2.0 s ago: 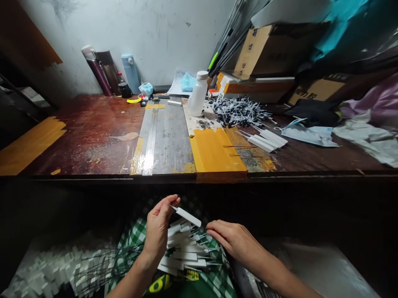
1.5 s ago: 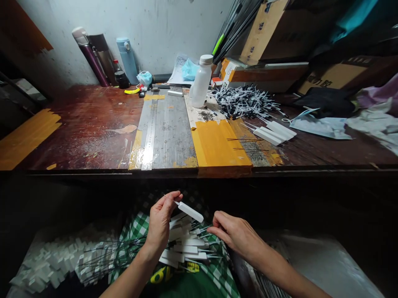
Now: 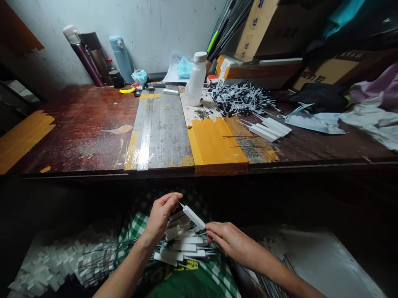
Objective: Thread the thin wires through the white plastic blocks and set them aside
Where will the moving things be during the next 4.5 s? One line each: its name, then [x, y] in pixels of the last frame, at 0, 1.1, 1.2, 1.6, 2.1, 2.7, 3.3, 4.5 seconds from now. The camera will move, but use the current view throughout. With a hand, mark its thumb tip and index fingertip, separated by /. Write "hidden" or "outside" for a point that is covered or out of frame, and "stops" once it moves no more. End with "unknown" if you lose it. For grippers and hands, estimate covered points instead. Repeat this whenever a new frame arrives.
left hand: [177, 195]/[181, 196] [184, 200]/[184, 203] [185, 201]/[184, 207] [185, 204]/[186, 208] [178, 199]/[182, 200] [179, 199]/[183, 202] [188, 209]/[180, 193] [178, 198]/[183, 197]
right hand: [206, 230]/[207, 245] [203, 224]/[202, 224] [202, 224]/[202, 224] [201, 222]/[199, 241] [203, 231]/[206, 241] [203, 234]/[212, 238] [202, 231]/[204, 241] [205, 236]/[214, 239]

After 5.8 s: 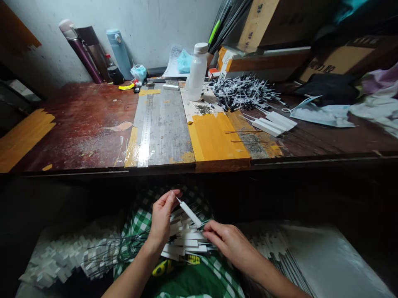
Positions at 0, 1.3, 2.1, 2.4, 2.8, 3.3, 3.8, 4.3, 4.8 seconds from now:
left hand: [174, 192]/[179, 191] [178, 196]/[182, 195] [176, 193]/[180, 193] [177, 193]/[182, 193] [178, 193]/[182, 194] [184, 199]/[183, 194] [189, 200]/[183, 194] [171, 191]/[176, 191] [172, 193]/[178, 193]
right hand: [205, 231]/[205, 238] [206, 233]/[215, 238] [209, 230]/[205, 238] [208, 232]/[210, 239] [208, 233]/[214, 238] [208, 232]/[214, 238] [205, 231]/[202, 238] [204, 232]/[205, 240] [207, 226]/[201, 231]

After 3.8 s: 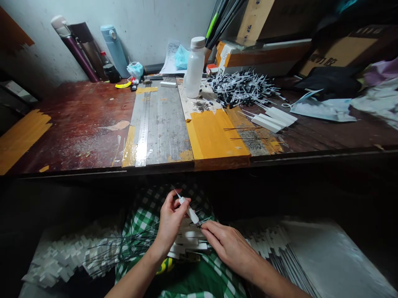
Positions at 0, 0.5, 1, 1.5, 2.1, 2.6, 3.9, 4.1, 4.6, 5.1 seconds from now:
left hand: [188, 198]/[182, 192] [170, 190]/[175, 190] [171, 192]/[177, 192] [162, 197]/[167, 196] [159, 194]/[173, 189] [162, 193]/[175, 189] [178, 199]/[173, 190] [171, 196]/[173, 188] [161, 193]/[173, 190] [162, 194]/[172, 190]
right hand: [205, 230]/[201, 236] [204, 231]/[205, 238] [206, 224]/[201, 229] [220, 203]/[217, 226] [216, 204]/[220, 220] [217, 205]/[219, 217] [219, 216]/[216, 227] [219, 215]/[215, 225] [220, 208]/[218, 226] [217, 210]/[217, 222]

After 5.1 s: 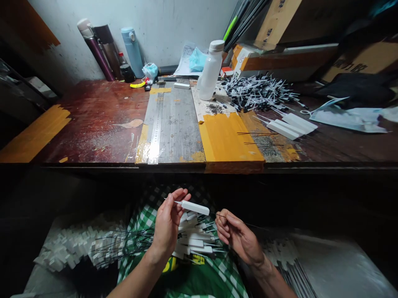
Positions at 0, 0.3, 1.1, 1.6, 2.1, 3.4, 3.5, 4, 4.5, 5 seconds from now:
white plastic block on a thin wire: [195, 208] [196, 208] [196, 209] [195, 210] [197, 209] [194, 215] [193, 214] [201, 208] [194, 216] [194, 215]
left hand: [171, 193]/[182, 190] [172, 194]/[183, 191] [176, 194]/[182, 190] [188, 200]/[182, 190] [172, 192]/[181, 190] [175, 194]/[182, 193] stops
right hand: [227, 214]/[226, 226] [227, 216]/[226, 225] [228, 218]/[225, 225] [228, 227]/[225, 234] [233, 215]/[228, 232] [216, 232]/[216, 237] [215, 232]/[218, 238] [229, 228]/[226, 230] [214, 239]/[217, 245] [215, 239]/[218, 247]

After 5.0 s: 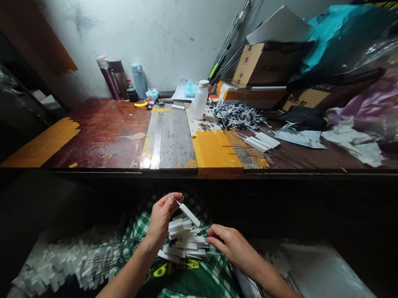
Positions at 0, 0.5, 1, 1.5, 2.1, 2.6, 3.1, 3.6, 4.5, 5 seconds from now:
right hand: [208, 236]/[210, 244] [208, 238]/[216, 243] [209, 236]/[217, 240] [210, 235]/[216, 239] [207, 236]/[208, 249] [208, 239]/[212, 247] [208, 241]/[218, 245] [208, 241]/[219, 244] [207, 238]/[205, 248] [205, 241]/[208, 248]

